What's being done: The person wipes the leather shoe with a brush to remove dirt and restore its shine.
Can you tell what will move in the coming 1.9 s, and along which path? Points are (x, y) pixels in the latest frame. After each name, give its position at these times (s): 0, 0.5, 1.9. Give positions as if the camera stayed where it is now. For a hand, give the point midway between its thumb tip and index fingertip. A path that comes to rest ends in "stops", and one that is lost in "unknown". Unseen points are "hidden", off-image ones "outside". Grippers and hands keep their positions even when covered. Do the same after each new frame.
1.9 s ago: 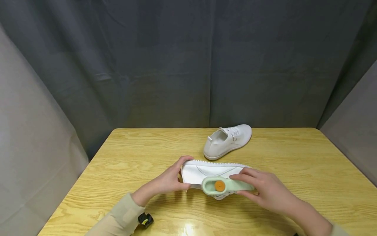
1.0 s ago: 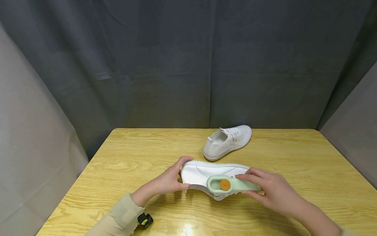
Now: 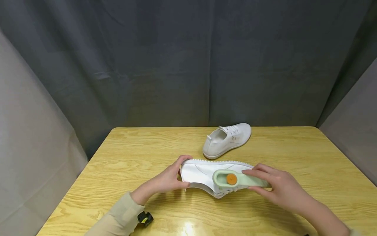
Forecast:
light green shoe brush: (242, 180) (248, 176) (274, 164)
right hand: (249, 179) (255, 178) (278, 168)

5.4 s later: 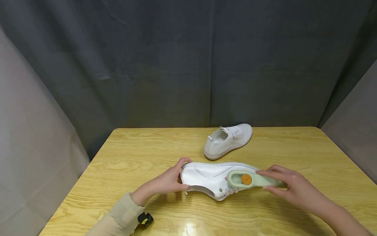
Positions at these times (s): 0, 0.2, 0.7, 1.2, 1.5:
light green shoe brush: (256, 180) (253, 175) (273, 159) (268, 160) (266, 161)
right hand: (264, 180) (261, 176) (279, 162) (274, 163) (272, 163)

